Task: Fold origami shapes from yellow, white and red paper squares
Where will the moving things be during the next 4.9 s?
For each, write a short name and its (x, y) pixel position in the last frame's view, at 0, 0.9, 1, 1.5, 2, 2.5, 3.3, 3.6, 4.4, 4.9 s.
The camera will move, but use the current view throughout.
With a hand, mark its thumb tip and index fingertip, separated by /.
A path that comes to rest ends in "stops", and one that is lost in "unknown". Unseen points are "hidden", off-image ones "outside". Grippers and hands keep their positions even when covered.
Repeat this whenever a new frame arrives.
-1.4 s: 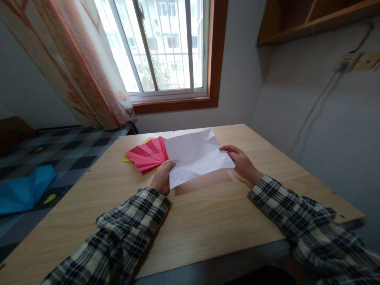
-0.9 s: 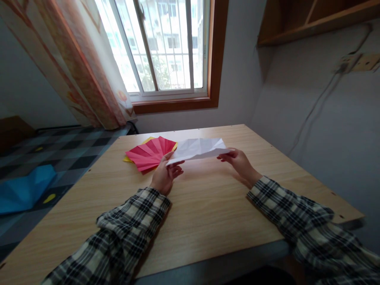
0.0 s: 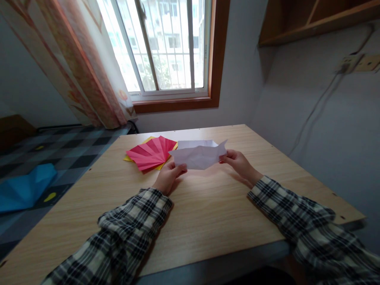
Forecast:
white origami paper: (199, 154) (201, 153) (203, 162) (199, 165) (197, 161) (204, 163) (200, 154) (199, 154) (199, 162) (199, 163)
left hand: (186, 165)/(187, 161) (189, 170)/(190, 166) (189, 170)/(189, 165) (186, 167)/(183, 159) (183, 164)/(179, 158) (201, 186)/(203, 171) (179, 167)/(186, 162) (176, 167)/(179, 157) (189, 170)/(189, 164) (187, 170)/(189, 161)
right hand: (219, 157)/(218, 159) (217, 164)/(217, 162) (216, 166)/(214, 161) (212, 175)/(210, 175) (214, 170)/(209, 169) (216, 167)/(212, 166) (217, 163)/(212, 157) (217, 161)/(214, 155) (215, 168)/(212, 158) (213, 169)/(209, 162)

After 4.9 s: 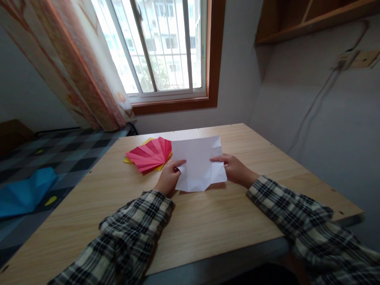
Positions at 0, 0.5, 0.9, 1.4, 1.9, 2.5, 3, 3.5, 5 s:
white origami paper: (198, 163) (199, 159) (197, 156) (199, 157) (196, 159) (207, 168) (207, 172) (195, 154) (198, 167)
right hand: (213, 169)/(208, 162) (214, 166)/(211, 166) (213, 163)/(214, 167) (213, 162)/(214, 168) (211, 166)/(211, 171) (220, 153)/(218, 147) (211, 161)/(214, 141) unknown

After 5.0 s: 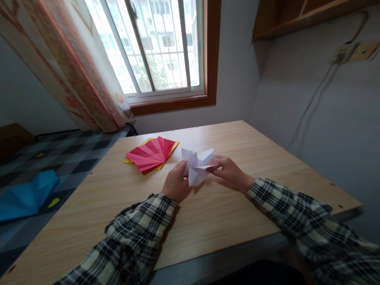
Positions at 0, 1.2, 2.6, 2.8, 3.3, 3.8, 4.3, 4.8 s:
white origami paper: (198, 165) (198, 172) (202, 171) (205, 165) (206, 163) (204, 159) (204, 159) (201, 163)
left hand: (198, 176)/(198, 167) (200, 175)/(198, 166) (194, 163)/(199, 163) (201, 173)/(204, 168) (204, 174)/(207, 177) (197, 167)/(196, 172) (198, 171)/(198, 169) (201, 171)/(200, 168)
right hand: (206, 170)/(205, 173) (204, 172)/(206, 159) (206, 165)/(207, 153) (210, 160)/(212, 150) (212, 157)/(215, 145) (209, 161)/(208, 157) (210, 160)/(210, 157) (207, 165)/(206, 162)

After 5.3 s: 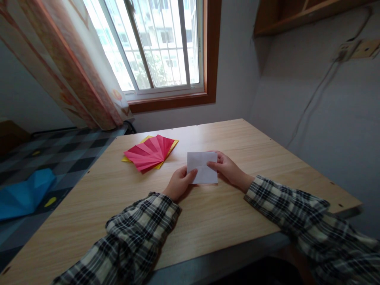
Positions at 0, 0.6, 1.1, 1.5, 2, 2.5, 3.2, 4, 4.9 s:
white origami paper: (202, 167) (204, 170) (197, 163) (198, 163) (198, 164) (196, 165) (197, 165) (196, 159) (201, 158)
left hand: (200, 170)/(200, 172) (203, 175)/(203, 176) (197, 167)/(197, 165) (195, 163)/(198, 172) (194, 164)/(198, 165) (191, 162)/(194, 165) (183, 158)/(187, 163) (196, 165)/(197, 173) (205, 172)/(204, 173)
right hand: (207, 164)/(207, 154) (212, 154)/(211, 162) unknown

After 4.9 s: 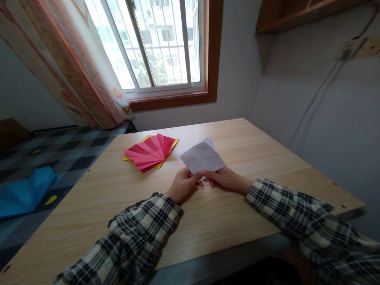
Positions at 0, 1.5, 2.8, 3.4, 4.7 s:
white origami paper: (202, 158) (200, 154) (196, 161) stops
left hand: (206, 172)/(204, 173) (203, 170)/(202, 171) (199, 168)/(202, 168) (200, 168)/(202, 170) (190, 159)/(200, 163)
right hand: (202, 172)/(209, 181) (212, 155)/(214, 168) (206, 165)/(204, 148) (207, 164)/(206, 151) (207, 165)/(201, 161)

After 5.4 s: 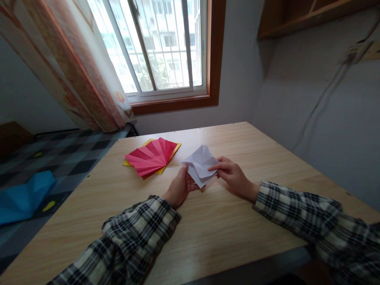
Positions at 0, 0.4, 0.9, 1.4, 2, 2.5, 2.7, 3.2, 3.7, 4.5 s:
left hand: (190, 163)/(201, 163) (189, 165)/(199, 165) (197, 166)/(201, 163) (203, 173)/(203, 166) (203, 173)/(206, 169) (203, 172)/(205, 169) (197, 166)/(201, 167) (187, 164)/(198, 164) (198, 167)/(203, 166) (194, 166)/(196, 165)
right hand: (215, 171)/(208, 171) (216, 169)/(211, 171) (217, 170)/(210, 173) (217, 171)/(210, 173) (213, 169)/(210, 175) (211, 172)/(206, 177) (211, 172)/(206, 177) (213, 168)/(209, 175) (212, 169)/(208, 175) (216, 162)/(213, 171)

